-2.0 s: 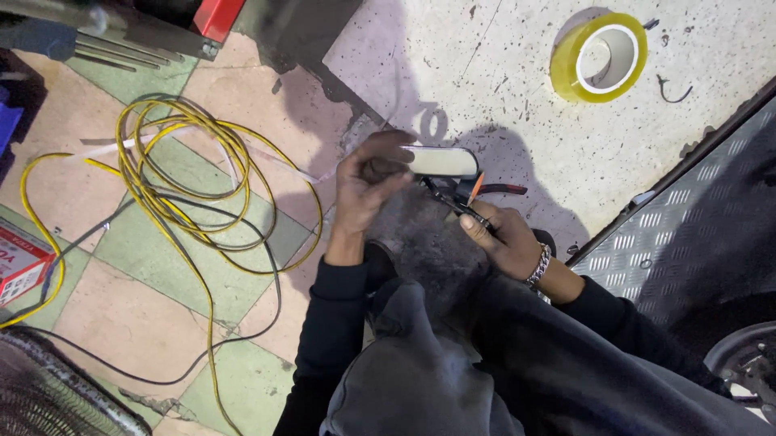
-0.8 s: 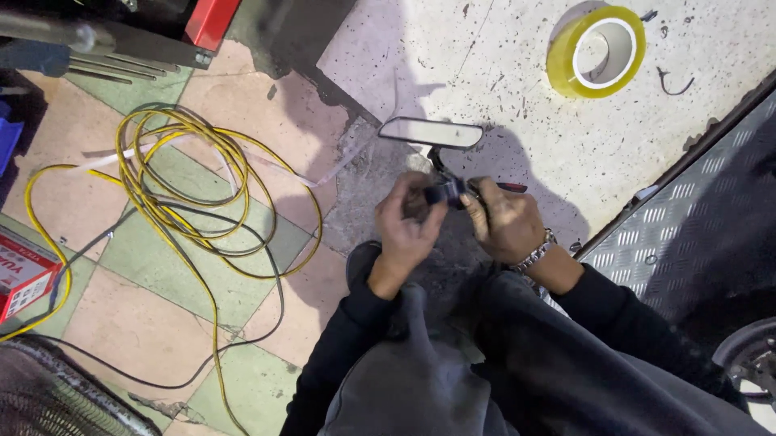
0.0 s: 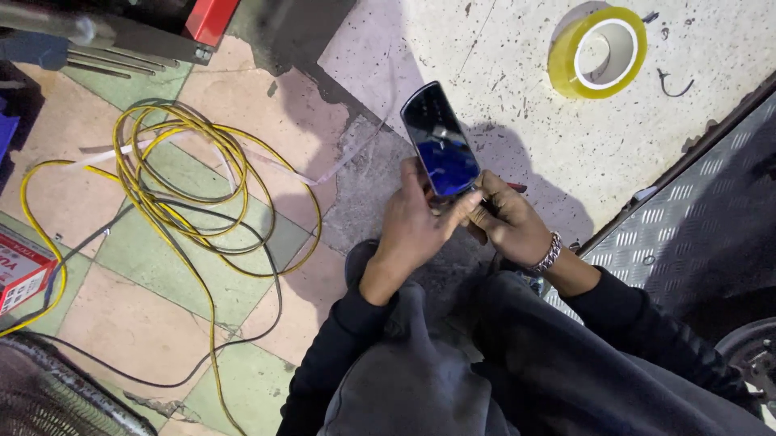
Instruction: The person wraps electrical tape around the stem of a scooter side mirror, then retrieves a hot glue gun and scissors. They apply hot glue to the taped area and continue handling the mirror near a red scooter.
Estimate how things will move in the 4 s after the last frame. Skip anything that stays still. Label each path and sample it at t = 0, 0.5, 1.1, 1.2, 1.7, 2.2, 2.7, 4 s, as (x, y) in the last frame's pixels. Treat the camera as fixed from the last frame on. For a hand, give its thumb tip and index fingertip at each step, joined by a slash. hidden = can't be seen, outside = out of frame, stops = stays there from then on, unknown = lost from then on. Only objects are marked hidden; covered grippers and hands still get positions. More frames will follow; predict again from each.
scooter side mirror with black stem: (444, 148) (434, 155) (449, 145) (449, 149) (426, 158) (428, 152) (422, 167) (420, 176)
black electrical tape roll with orange core: (436, 201) (421, 196) (417, 194) (419, 198) (428, 208) (424, 199) (462, 195) (407, 209)
left hand: (479, 201)/(431, 171) (450, 205)/(436, 206) (444, 189)/(447, 177) (446, 194)/(450, 177) (454, 200)/(448, 182) (449, 186)/(432, 189) (415, 192)/(423, 190) (436, 206)/(435, 205)
right hand: (465, 196)/(457, 203) (467, 183)/(460, 208) (472, 183)/(476, 210) (467, 190)/(470, 220) (474, 185)/(462, 213) (467, 181)/(454, 213) (453, 211)/(454, 210) (464, 209)/(460, 204)

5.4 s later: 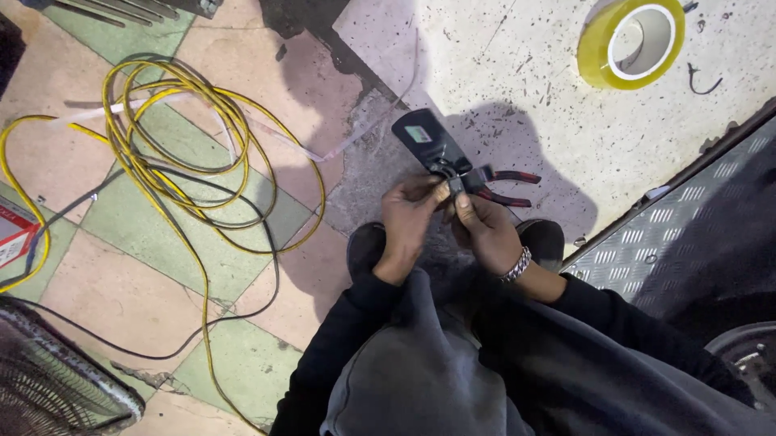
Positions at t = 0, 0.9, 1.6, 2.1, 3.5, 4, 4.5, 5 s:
scooter side mirror with black stem: (435, 148) (419, 164) (428, 153) (427, 147) (408, 177) (423, 161) (430, 163) (423, 158)
black electrical tape roll with orange core: (424, 190) hidden (415, 199) (418, 195) (432, 225) (423, 214) (416, 204) (429, 191)
left hand: (450, 185)/(439, 179) (423, 179)/(431, 197) (434, 190)/(429, 183) (452, 188)/(442, 179) (450, 191)/(447, 192) (436, 192)/(434, 197) (437, 194)/(436, 200) (444, 188)/(443, 216)
right hand: (459, 191)/(454, 234) (462, 211)/(453, 183) (468, 196)/(474, 194) (474, 177)/(463, 211) (460, 208)/(457, 199) (459, 190)/(468, 183) (469, 192)/(476, 197) (465, 184)/(464, 218)

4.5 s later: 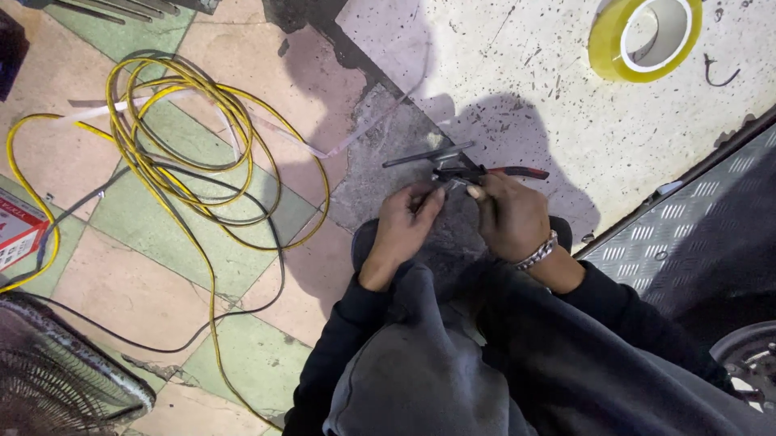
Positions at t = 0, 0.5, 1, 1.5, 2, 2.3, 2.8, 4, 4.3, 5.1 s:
scooter side mirror with black stem: (434, 159) (427, 154) (405, 172) (407, 172) (426, 152) (422, 153) (432, 137) (431, 148) (436, 157) (539, 70)
black electrical tape roll with orange core: (420, 201) (433, 187) (448, 173) (413, 187) (414, 197) hidden hidden hidden hidden (374, 127)
left hand: (441, 190)/(440, 196) (448, 184)/(447, 213) (431, 197)/(435, 219) (390, 167)/(434, 183) (456, 204)/(432, 187) (434, 180)/(441, 188) (442, 185)/(443, 194) (458, 183)/(469, 182) (460, 190)/(461, 190) (592, 57)/outside
right hand: (474, 188)/(481, 193) (470, 180)/(469, 215) (450, 198)/(462, 234) (446, 203)/(448, 212) (466, 187)/(475, 169) (466, 188)/(472, 168) (469, 174)/(475, 159) (458, 176)/(469, 212) (462, 177)/(469, 223) (555, 138)/(545, 168)

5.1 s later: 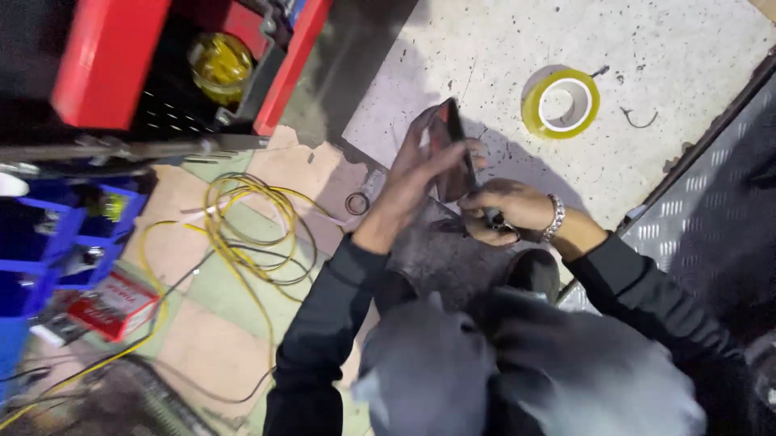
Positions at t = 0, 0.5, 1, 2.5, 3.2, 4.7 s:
scooter side mirror with black stem: (453, 155) hidden hidden hidden hidden outside

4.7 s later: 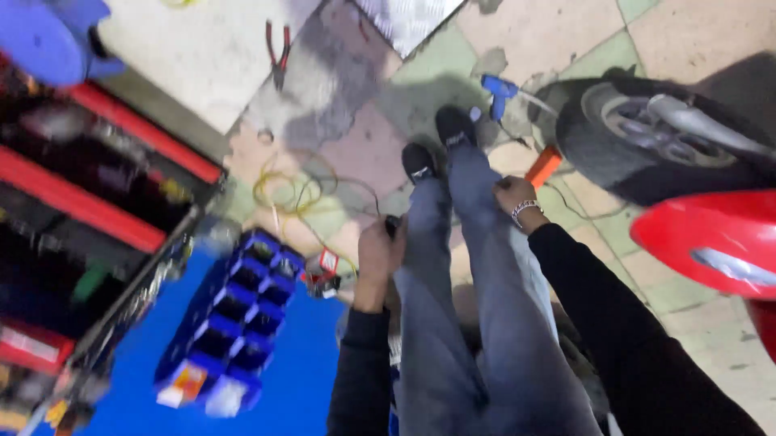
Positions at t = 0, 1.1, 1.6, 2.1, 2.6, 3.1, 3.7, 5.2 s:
scooter side mirror with black stem: (392, 230) (366, 163) (379, 187) (366, 197) (344, 179) (302, 261) (293, 415) outside
thin black zip tie: hidden (484, 119) (475, 140) (463, 168) (416, 144) hidden hidden outside
left hand: (405, 218)/(394, 231) (378, 141)/(366, 144) (387, 183)/(380, 192) (376, 188)/(371, 203) (344, 146)/(345, 159) (289, 248)/(302, 249) (287, 417)/(309, 382) outside
right hand: (491, 188)/(498, 186) (474, 114)/(485, 121) (468, 139)/(477, 142) (459, 173)/(466, 170) (424, 155)/(427, 151) (307, 243)/(313, 234) (307, 406)/(315, 377) outside

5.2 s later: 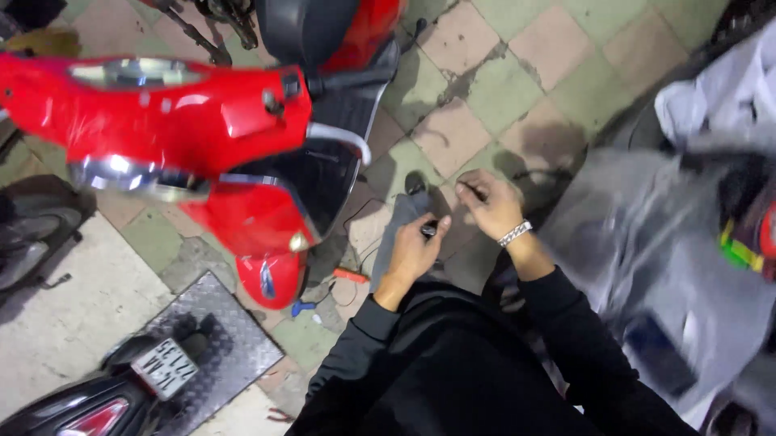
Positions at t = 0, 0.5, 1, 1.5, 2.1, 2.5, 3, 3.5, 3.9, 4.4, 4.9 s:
scooter side mirror with black stem: (428, 233) (448, 72) (435, 177) (356, 345) (155, 422) outside outside outside outside outside outside
scissors with orange and yellow handles: hidden outside outside (388, 235) (135, 345) outside outside outside outside outside outside
thin black zip tie: (473, 190) hidden hidden hidden hidden hidden outside hidden hidden hidden hidden
left hand: (446, 219)/(437, 221) (457, 40)/(457, 66) (421, 155)/(428, 166) (319, 377)/(334, 376) outside outside outside outside outside outside outside
right hand: (456, 185)/(461, 180) outside outside (404, 233)/(404, 223) (186, 371)/(175, 348) outside outside outside outside outside outside

